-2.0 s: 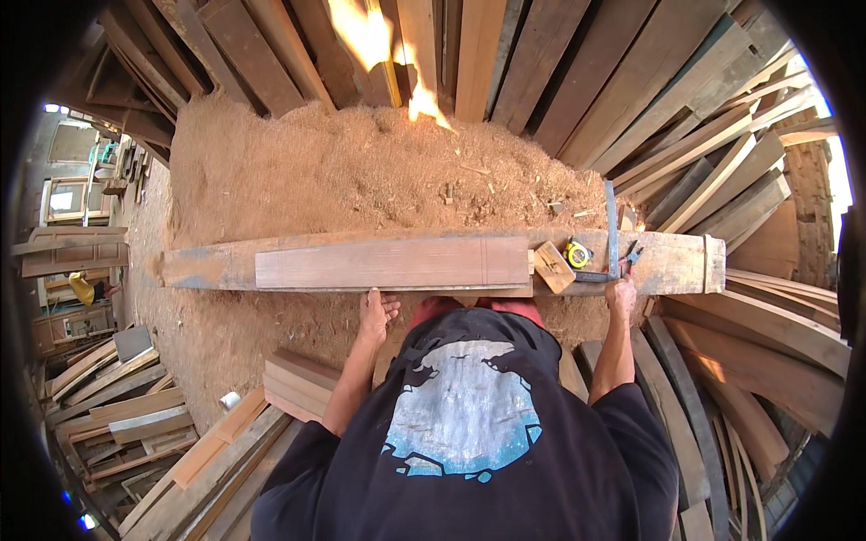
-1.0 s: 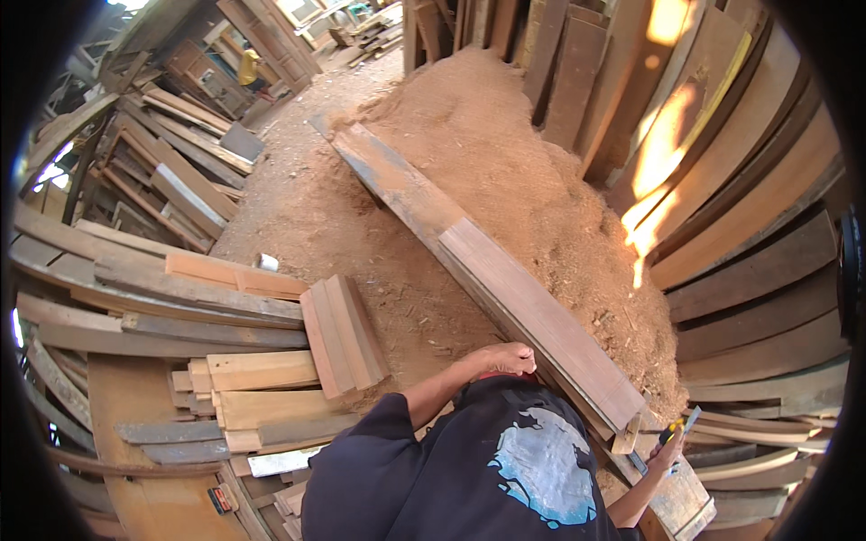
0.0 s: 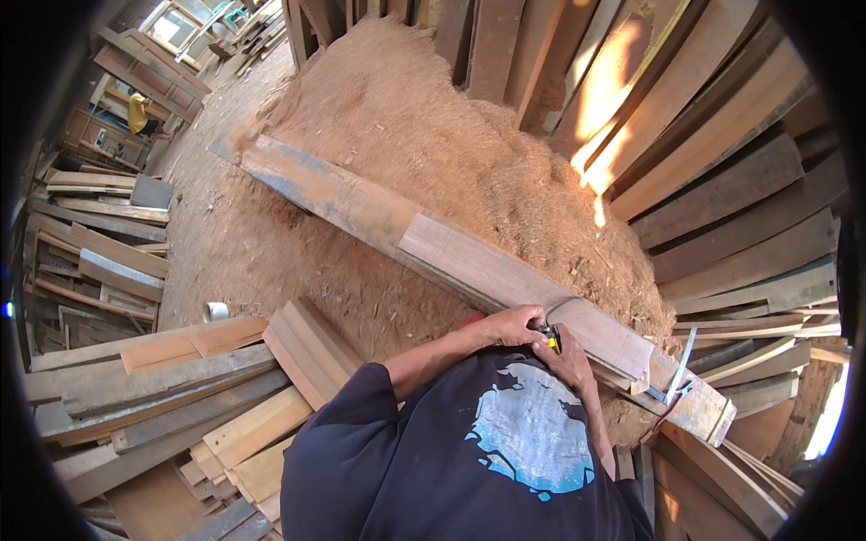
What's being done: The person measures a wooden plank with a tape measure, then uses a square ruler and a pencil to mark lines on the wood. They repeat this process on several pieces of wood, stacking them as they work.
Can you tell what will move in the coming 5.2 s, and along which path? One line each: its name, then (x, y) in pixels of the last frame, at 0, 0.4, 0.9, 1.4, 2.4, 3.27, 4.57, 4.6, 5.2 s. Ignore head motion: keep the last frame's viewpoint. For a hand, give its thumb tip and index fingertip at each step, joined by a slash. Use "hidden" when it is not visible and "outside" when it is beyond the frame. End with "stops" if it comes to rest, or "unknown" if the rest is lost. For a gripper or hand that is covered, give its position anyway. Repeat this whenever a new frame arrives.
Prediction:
yellow tape measure: (551, 338) (620, 346) (620, 344) (622, 341) (621, 344) (620, 344) (652, 370) (652, 370) (648, 359)
left hand: (542, 341)/(536, 329) (454, 252)/(450, 237) (422, 237)/(422, 230) (429, 237)/(429, 228) (427, 234)/(426, 229) (425, 236)/(424, 226) (397, 226)/(394, 220) stops
right hand: (535, 345)/(550, 337) (610, 345)/(625, 345) (612, 343)/(629, 346) (615, 345)/(630, 345) (614, 346)/(628, 346) (611, 345)/(627, 344) (644, 367)/(658, 365) (644, 367)/(658, 366) (637, 358)/(651, 359)

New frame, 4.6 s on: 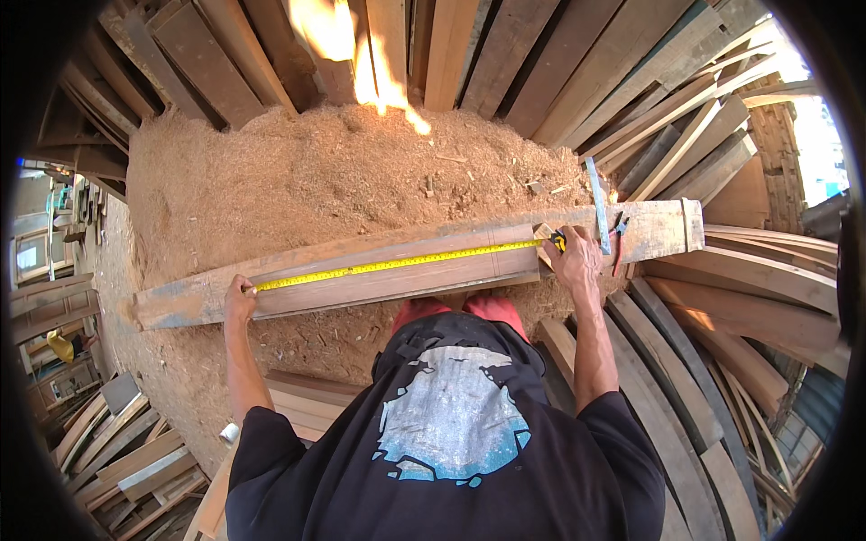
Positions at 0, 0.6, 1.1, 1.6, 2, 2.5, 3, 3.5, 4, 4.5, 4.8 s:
yellow tape measure: (558, 242) (539, 237) (510, 262) (502, 269) (505, 267) (503, 271) (504, 271) (518, 269) (558, 252) stops
left hand: (253, 290)/(247, 288) (257, 292)/(251, 287) (270, 283)/(264, 279) (271, 281)/(267, 278) (270, 281)/(267, 279) (270, 283)/(266, 281) (269, 282)/(266, 280) (272, 280)/(271, 274) (256, 287)/(251, 284) stops
right hand: (547, 244)/(564, 231) (534, 241)/(552, 228) (553, 236)/(572, 222) (559, 233)/(576, 219) (560, 233)/(576, 219) (559, 236)/(576, 220) (560, 238)/(578, 222) (558, 245)/(576, 228) (553, 252)/(570, 237) (550, 251)/(566, 237) (546, 251)/(563, 237)

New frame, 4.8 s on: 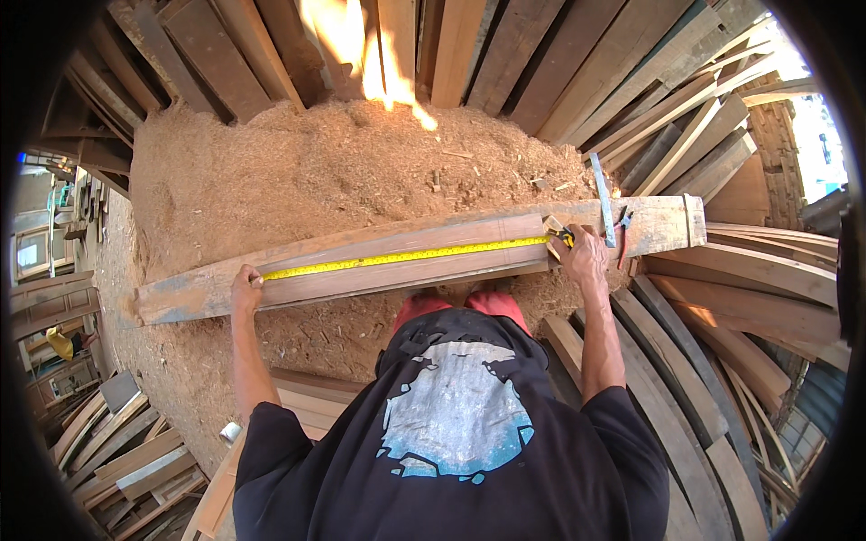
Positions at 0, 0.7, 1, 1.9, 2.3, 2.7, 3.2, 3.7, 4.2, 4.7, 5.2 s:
yellow tape measure: (566, 238) (561, 241) (562, 239) (597, 239) (583, 232) stops
left hand: (260, 280)/(255, 277) (261, 275)/(256, 273) (258, 273)/(253, 267) (406, 291)/(410, 232) (416, 292)/(405, 232) (428, 284)/(404, 232) (434, 278)/(406, 231) (445, 279)/(412, 245) (368, 291)/(372, 293) (372, 296)/(368, 299) (370, 275)/(367, 275)
right hand: (553, 242)/(570, 229) (550, 240)/(567, 228) (549, 236)/(566, 226) (588, 224)/(592, 229) (582, 218)/(586, 217) (595, 214)/(599, 217) (585, 212)/(589, 205) (520, 198)/(523, 196) (544, 211)/(555, 214) (533, 261)/(547, 270) (529, 263)/(532, 275)

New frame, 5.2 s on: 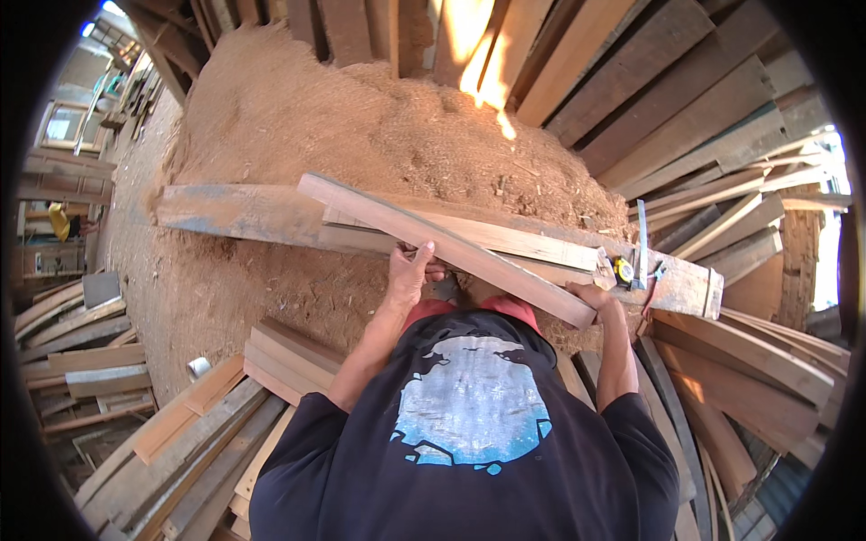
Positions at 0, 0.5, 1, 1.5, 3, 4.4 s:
wide reddish wooden plank: (449, 246) (450, 247) (451, 246) (457, 251) (439, 270) (429, 285)
left hand: (430, 242)/(423, 243) (425, 233)/(412, 235) (427, 236)/(413, 236) (511, 283)/(479, 272) (493, 335)/(495, 315) (476, 333)/(483, 320)
right hand: (567, 284)/(563, 297) (562, 288)/(554, 304) (562, 285)/(552, 297) (553, 282)/(536, 290) (523, 335)/(528, 329) (522, 335)/(525, 333)

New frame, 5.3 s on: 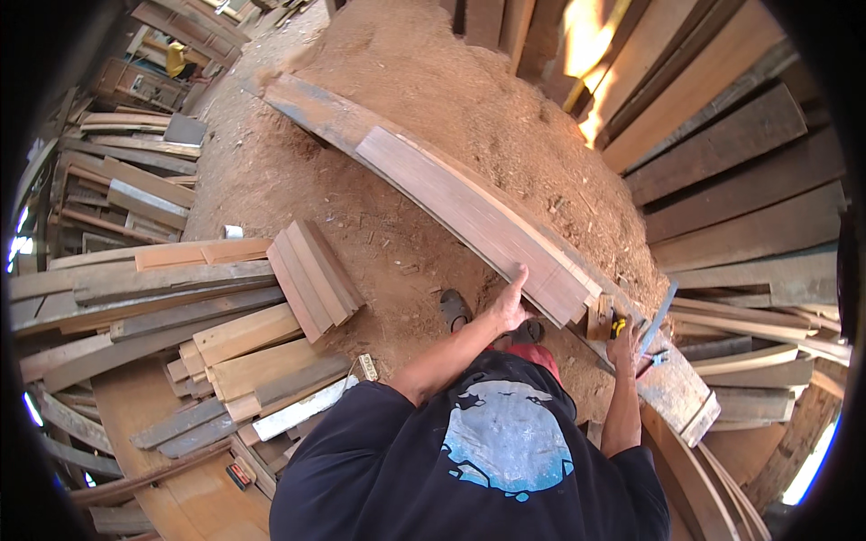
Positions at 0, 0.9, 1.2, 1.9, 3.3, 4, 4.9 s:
yellow tape measure: (618, 326) (602, 283) (483, 258) (519, 268) (536, 254) (596, 326) (626, 328)
left hand: (524, 264)/(537, 269) (529, 285)/(522, 298) (493, 250)/(491, 256) (396, 156)/(397, 160) (458, 227)/(464, 195) (439, 224)/(451, 192) (460, 274)/(453, 232)
right hand: (610, 343)/(631, 314) (625, 276)/(612, 269) (483, 258)/(495, 248) (534, 281)/(542, 269) (533, 259)/(542, 250) (592, 340)/(602, 316) (616, 331)/(633, 321)

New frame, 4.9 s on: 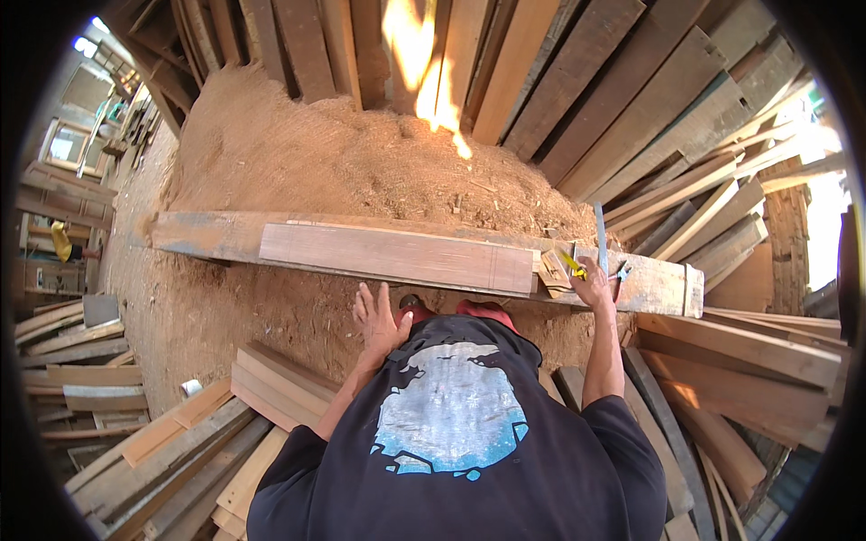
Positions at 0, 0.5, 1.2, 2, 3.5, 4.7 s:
wide reddish wooden plank: (399, 256) (399, 256) (387, 251) (366, 266) (315, 372) (261, 419)
left hand: (407, 316)/(379, 284) (452, 328)/(433, 311) (366, 275)/(372, 280) (380, 280)/(385, 270) (303, 397)/(309, 358) (301, 428)/(312, 424)
right hand: (569, 278)/(578, 260) (564, 272)/(573, 255) (547, 238)/(549, 245) (494, 317)/(502, 308) (473, 340)/(460, 317) (287, 420)/(300, 407)

